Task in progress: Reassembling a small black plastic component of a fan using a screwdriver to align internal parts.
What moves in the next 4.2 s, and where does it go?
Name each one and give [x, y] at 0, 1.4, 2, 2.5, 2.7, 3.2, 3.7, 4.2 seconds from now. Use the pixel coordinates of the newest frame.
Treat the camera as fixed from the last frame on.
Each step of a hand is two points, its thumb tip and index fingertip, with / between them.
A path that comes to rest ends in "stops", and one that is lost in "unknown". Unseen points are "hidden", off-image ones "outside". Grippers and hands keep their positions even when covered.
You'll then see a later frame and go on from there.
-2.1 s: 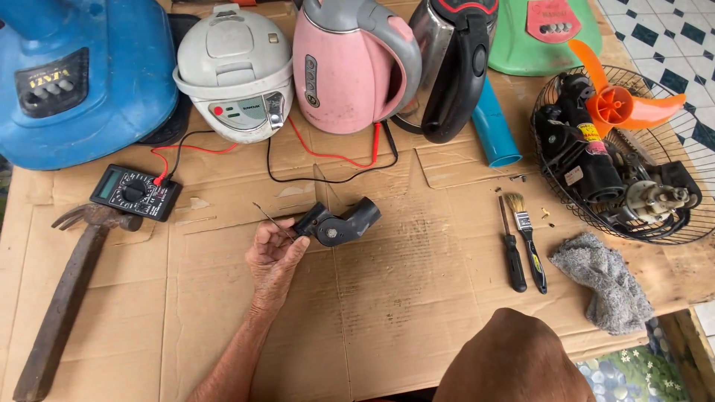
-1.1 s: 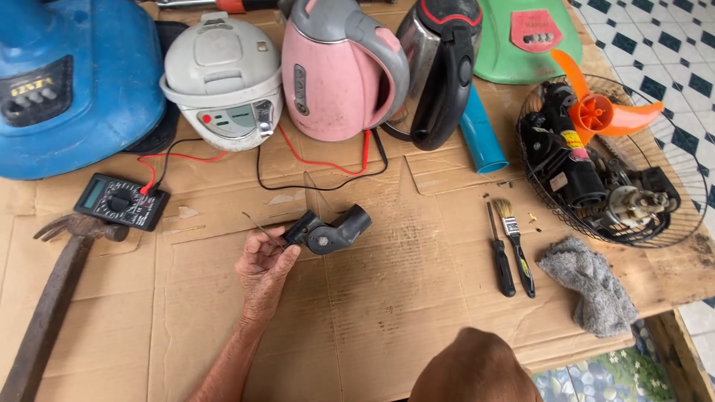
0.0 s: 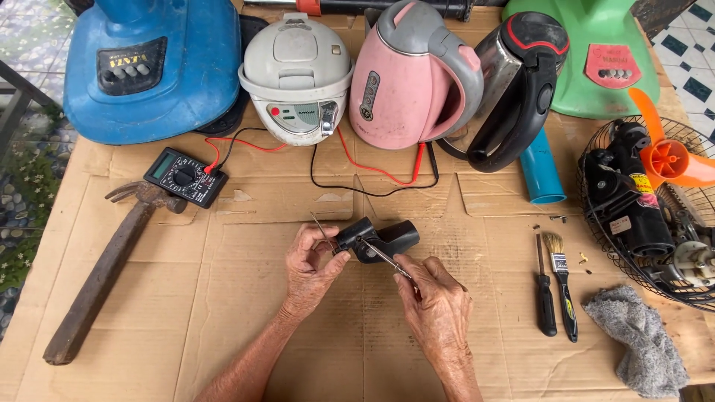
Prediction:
right hand: [401, 273]/[398, 255] [397, 273]/[399, 265] [394, 273]/[398, 265] [388, 269]/[392, 264] [392, 267]/[396, 265] [393, 266]/[398, 262] [392, 269]/[392, 264] [390, 272]/[387, 267]

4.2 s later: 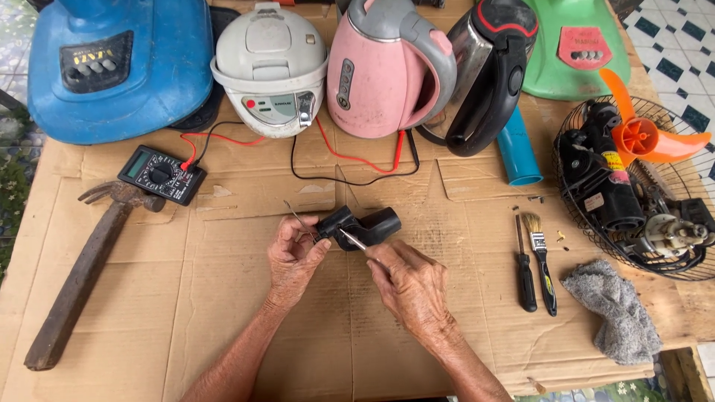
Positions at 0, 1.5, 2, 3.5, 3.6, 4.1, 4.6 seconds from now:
clear-handled tester screwdriver: [366, 249] [365, 241] stops
right hand: [372, 260]/[368, 255] [363, 248]/[379, 253] [365, 248]/[381, 249] [367, 245]/[381, 243] [370, 242]/[385, 249] [366, 244]/[376, 236] [368, 243]/[382, 256]

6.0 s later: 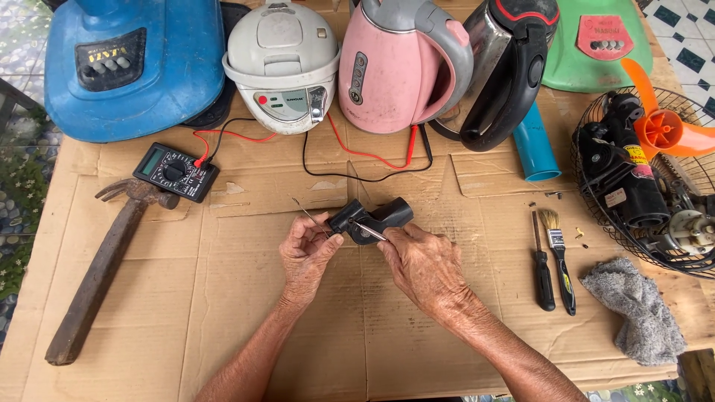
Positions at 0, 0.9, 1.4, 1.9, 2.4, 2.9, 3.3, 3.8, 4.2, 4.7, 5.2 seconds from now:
right hand: [383, 243]/[388, 241] [380, 242]/[390, 246] [382, 247]/[383, 242] [387, 243]/[388, 237] [382, 234]/[393, 244] [384, 242]/[396, 235] [393, 232]/[404, 248] [391, 242]/[387, 227] [394, 239]/[396, 234] [376, 246]/[383, 247] [392, 234]/[396, 230]

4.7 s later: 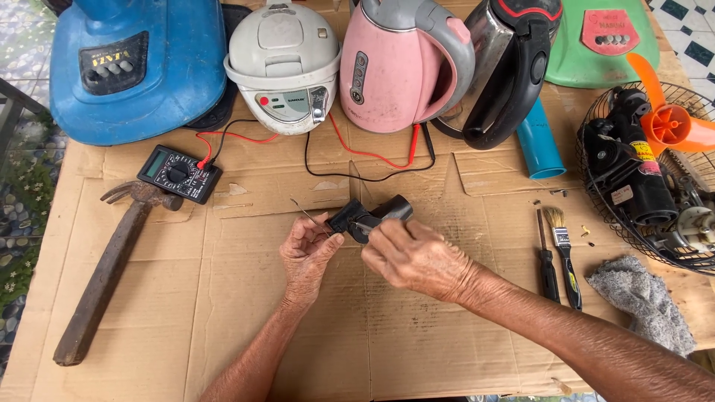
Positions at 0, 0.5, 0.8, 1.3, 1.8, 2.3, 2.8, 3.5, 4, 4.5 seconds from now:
black plastic fan neck joint with metal link: [365, 220] [367, 223] [367, 221] [365, 220] [347, 215] stops
clear-handled tester screwdriver: [372, 229] [378, 227] [389, 227] [387, 228] [399, 214] [393, 219] [389, 224] [391, 226] [390, 226] [385, 234]
left hand: [341, 236]/[325, 216] [343, 237]/[326, 216] [341, 235]/[325, 215] [340, 234]/[324, 214] [320, 223]/[303, 206] [326, 226]/[308, 208] [330, 229]/[312, 211] stops
right hand: [377, 246]/[384, 247] [392, 234]/[397, 229] [395, 236]/[408, 233] [400, 238]/[400, 231] [408, 220]/[413, 207] [399, 222]/[403, 215] [397, 223]/[399, 220] [400, 224]/[402, 222] [399, 224]/[401, 222] [392, 244]/[393, 236]

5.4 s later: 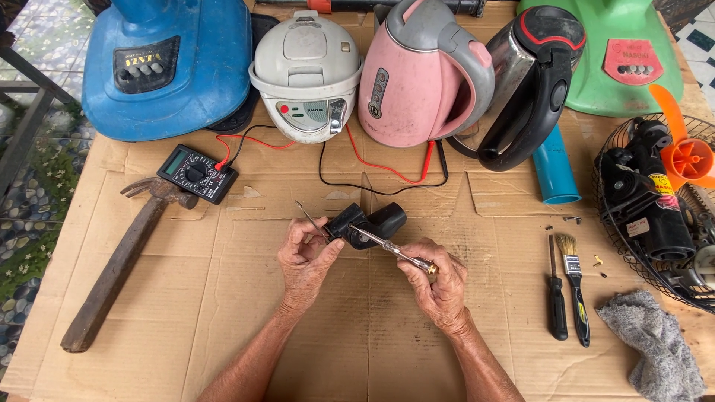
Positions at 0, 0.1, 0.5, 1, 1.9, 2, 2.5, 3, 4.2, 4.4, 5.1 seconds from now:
clear-handled tester screwdriver: [394, 249] [395, 250] [395, 249] [391, 251] [397, 240] [398, 232] [448, 232] [414, 251] [435, 228] [436, 226] [461, 225]
left hand: [340, 239]/[324, 222] [340, 239]/[324, 222] [339, 240]/[323, 223] [340, 239]/[324, 221] [340, 240]/[324, 221] [339, 238]/[323, 219] [327, 229]/[313, 214] [311, 221]/[306, 209] [320, 223]/[318, 236] [318, 223]/[318, 237] [309, 219]/[311, 233]
right hand: [401, 260]/[405, 252] [399, 260]/[404, 252] [400, 260]/[403, 253] [392, 261]/[402, 249] [406, 248]/[418, 240] [414, 234]/[418, 231] [464, 224]/[463, 224] [427, 244]/[426, 240] [462, 225]/[456, 217] [466, 223]/[458, 214] [490, 224]/[484, 216]

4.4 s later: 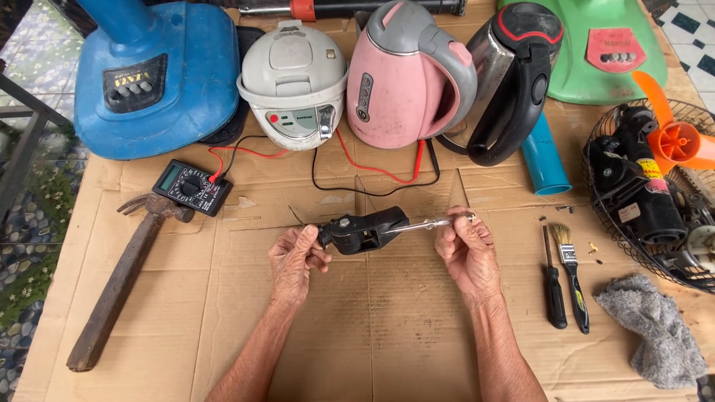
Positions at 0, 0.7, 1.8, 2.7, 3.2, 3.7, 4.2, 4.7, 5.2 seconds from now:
black plastic fan neck joint with metal link: [356, 231] [350, 226] [352, 224] [343, 217] [347, 223] [347, 225] [341, 219] [343, 233] [337, 237]
clear-handled tester screwdriver: [430, 223] [455, 220] [416, 239] [416, 255] [395, 252] [395, 250] [461, 225] [454, 223] [428, 233]
left hand: [315, 227]/[315, 241] [305, 224]/[308, 238] [308, 223]/[307, 235] [304, 225]/[294, 236] [310, 227]/[294, 244] [311, 226]/[298, 243] [304, 225]/[299, 222] [305, 230]/[301, 207] [300, 223]/[304, 208]
right hand: [460, 218]/[451, 211] [483, 218]/[477, 210] [411, 248]/[416, 235] [425, 272]/[436, 263] [397, 263]/[403, 251] [396, 260]/[400, 249] [493, 226]/[484, 223] [488, 216]/[476, 212] [453, 222]/[447, 220]

